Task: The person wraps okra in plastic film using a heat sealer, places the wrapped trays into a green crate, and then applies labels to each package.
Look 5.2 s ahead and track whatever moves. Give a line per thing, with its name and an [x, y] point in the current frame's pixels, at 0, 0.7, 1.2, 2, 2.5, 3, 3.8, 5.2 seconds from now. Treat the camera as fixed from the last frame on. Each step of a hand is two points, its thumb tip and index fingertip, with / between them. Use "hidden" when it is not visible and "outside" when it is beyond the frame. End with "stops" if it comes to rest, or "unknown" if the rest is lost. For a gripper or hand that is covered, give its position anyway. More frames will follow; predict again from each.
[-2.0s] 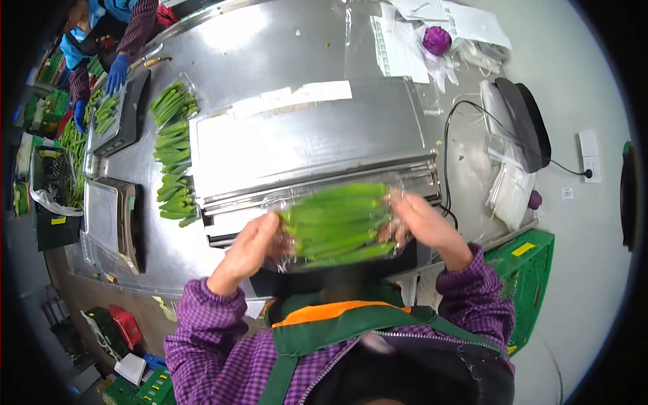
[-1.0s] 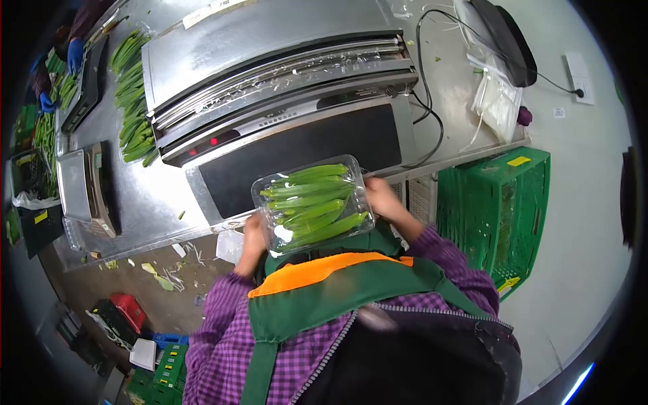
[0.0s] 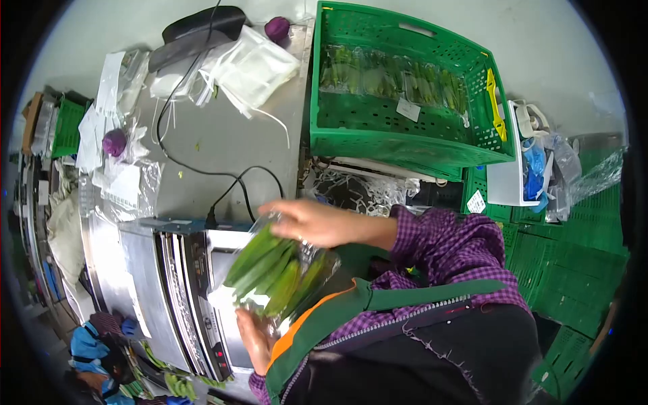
clear tray of okra: [275, 273] [368, 115] hidden hidden hidden hidden hidden hidden
clear tray of okra: hidden hidden hidden [203, 391] [187, 390] [150, 337] [142, 315] [135, 337]
clear plastic wrapping film: [209, 287] [209, 287] [209, 287] [209, 287] [209, 287] [209, 287] [209, 287] [178, 324]
left hand: [234, 314]/[242, 298] [273, 235]/[274, 228] [257, 283]/[252, 272] [200, 394]/[202, 393] outside/[195, 403] [167, 360]/[160, 355] [137, 324]/[132, 320] [177, 395]/[177, 388]
right hand: [274, 226]/[264, 217] [388, 107]/[386, 110] [395, 93]/[397, 83] [192, 382]/[183, 374] [176, 373]/[173, 373] [143, 306]/[137, 301] [127, 289]/[124, 287] [117, 294]/[117, 302]

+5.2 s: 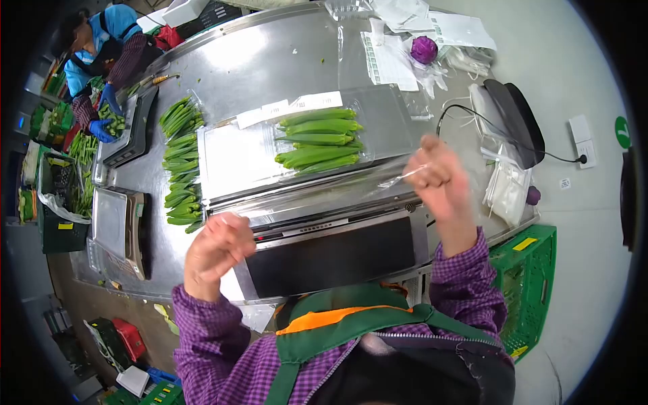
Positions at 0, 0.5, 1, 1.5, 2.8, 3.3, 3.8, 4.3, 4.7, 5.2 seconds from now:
clear tray of okra: [319, 141] [319, 141] [341, 254] [340, 271] [451, 290] [484, 339] hidden hidden hidden hidden
clear plastic wrapping film: [329, 197] [323, 168] [334, 222] [319, 195] stops
left hand: [224, 231]/[238, 225] [266, 108]/[278, 114] [289, 236]/[306, 244] [280, 277]/[287, 284] [432, 301]/[420, 286] [447, 296]/[442, 288] [430, 294]/[427, 281] [194, 256]/[192, 249] [162, 211]/[168, 210] [145, 234]/[145, 229]
right hand: [436, 149]/[421, 142] [357, 100]/[355, 98] [386, 228]/[378, 234] [392, 244]/[389, 244] [489, 295]/[480, 288] [495, 352]/[493, 349] [493, 339]/[494, 339] [337, 269]/[327, 264] [179, 227]/[181, 217] [182, 187]/[179, 182]

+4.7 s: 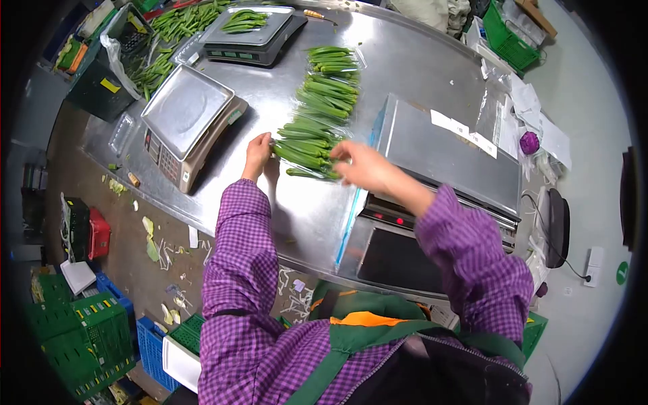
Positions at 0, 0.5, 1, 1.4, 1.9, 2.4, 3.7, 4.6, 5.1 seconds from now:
clear tray of okra: [306, 145] [298, 136] [472, 167] [477, 174] [477, 174] [477, 174] [427, 298] [467, 323] [501, 288]
clear plastic wrapping film: [447, 211] [447, 211] [447, 211] [447, 211] [453, 234] [451, 174] [437, 206] stops
left hand: [269, 135]/[271, 137] [251, 146]/[252, 141] [448, 168]/[444, 151] [434, 179]/[428, 163] [434, 234]/[423, 208] [470, 127]/[463, 126] [375, 274]/[375, 286] [451, 317]/[445, 304] [480, 300]/[475, 293]
right hand: [338, 168]/[337, 157] [344, 129]/[336, 122] [502, 171]/[501, 164] [519, 209]/[521, 208] [522, 238]/[519, 236] [507, 154]/[505, 145] [486, 286]/[483, 284] [526, 325]/[515, 311] [522, 288]/[516, 284]

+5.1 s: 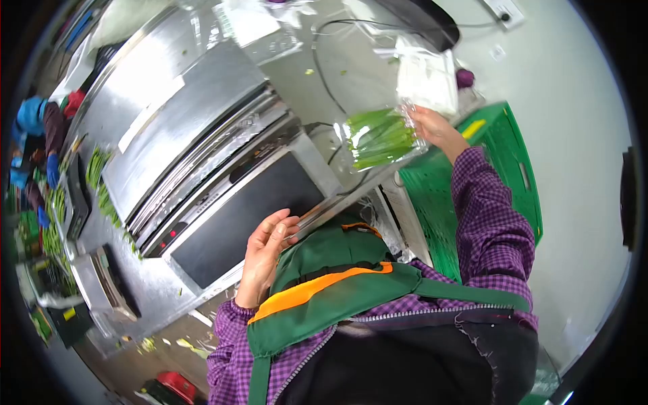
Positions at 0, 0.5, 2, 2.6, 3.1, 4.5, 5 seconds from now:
clear tray of okra: [381, 138] [367, 135] stops
clear tray of okra: [105, 196] [105, 196] [155, 141] [165, 128] [165, 128] [257, 249] [274, 281]
clear plastic wrapping film: [218, 160] [218, 160] [218, 160] [216, 169] [170, 123] [214, 163] [214, 163]
left hand: [283, 225]/[288, 213] [114, 256]/[114, 250] [137, 184]/[131, 175] [148, 220]/[139, 213] [57, 163]/[59, 153] [191, 277]/[202, 280] [239, 280]/[247, 270]
right hand: [409, 111]/[402, 112] [232, 79]/[233, 73] [189, 109]/[185, 102] [225, 122]/[230, 120] [138, 27]/[131, 26] [298, 184]/[297, 185] [297, 274]/[288, 273]

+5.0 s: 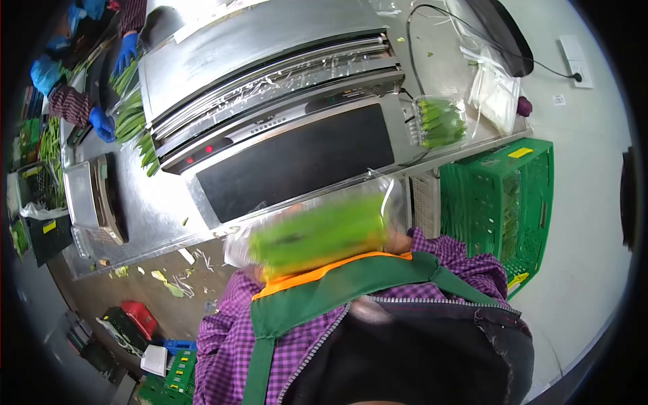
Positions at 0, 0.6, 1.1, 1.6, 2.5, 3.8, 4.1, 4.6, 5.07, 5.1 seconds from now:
clear tray of okra: [316, 233] [359, 176] [420, 65] stops
clear tray of okra: [131, 119] [131, 119] [131, 119] [131, 119] [127, 155] [258, 28] stops
clear plastic wrapping film: [278, 88] [278, 88] [278, 88] [278, 88] hidden [279, 93] [278, 66] [272, 68] [256, 35] [249, 17]
left hand: [285, 222]/[295, 213] [302, 182]/[315, 174] [354, 166]/[355, 155] [144, 198]/[144, 193] [116, 182]/[118, 178] [196, 126]/[184, 107] [140, 113]/[165, 100] [129, 91]/[143, 87] [66, 87]/[71, 102] [62, 68]/[63, 81]
right hand: [357, 230]/[342, 227] [423, 150]/[407, 141] [452, 57]/[444, 57] [337, 64]/[327, 58] [133, 123]/[134, 121] [356, 40]/[354, 40] outside [352, 17]/[352, 17] outside outside

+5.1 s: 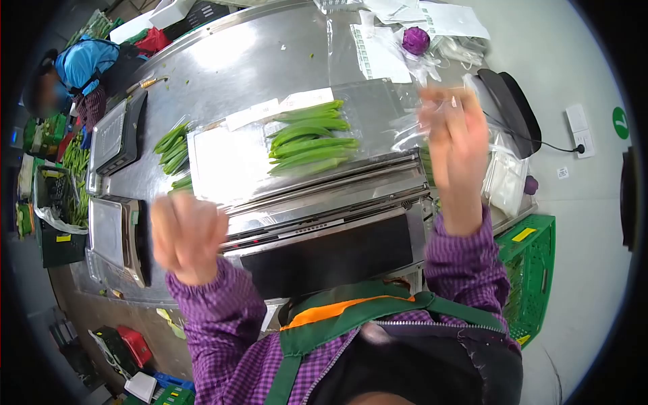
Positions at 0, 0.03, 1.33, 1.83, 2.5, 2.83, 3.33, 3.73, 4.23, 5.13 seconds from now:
clear tray of okra: [312, 138] [312, 138] [338, 260] [334, 275] [339, 302] [348, 332] [365, 330] [387, 260] [449, 109] [359, 165]
clear plastic wrapping film: [319, 167] [313, 146] [329, 210] [314, 186] stops
left hand: [160, 217]/[171, 236] [148, 191]/[158, 213] [285, 249]/[302, 255] [277, 282]/[286, 293] [321, 315]/[327, 312] [327, 326]/[341, 320] [309, 334]/[323, 323] [345, 268]/[358, 260] [385, 254]/[382, 241] [179, 264]/[176, 261]
right hand: [442, 98]/[433, 89] [441, 79]/[429, 68] [376, 234]/[372, 242] [396, 248]/[393, 253] [356, 306]/[347, 298] [373, 332]/[360, 316] [408, 300]/[348, 316] [420, 238]/[409, 225] [474, 110]/[466, 109] [313, 246]/[304, 242]

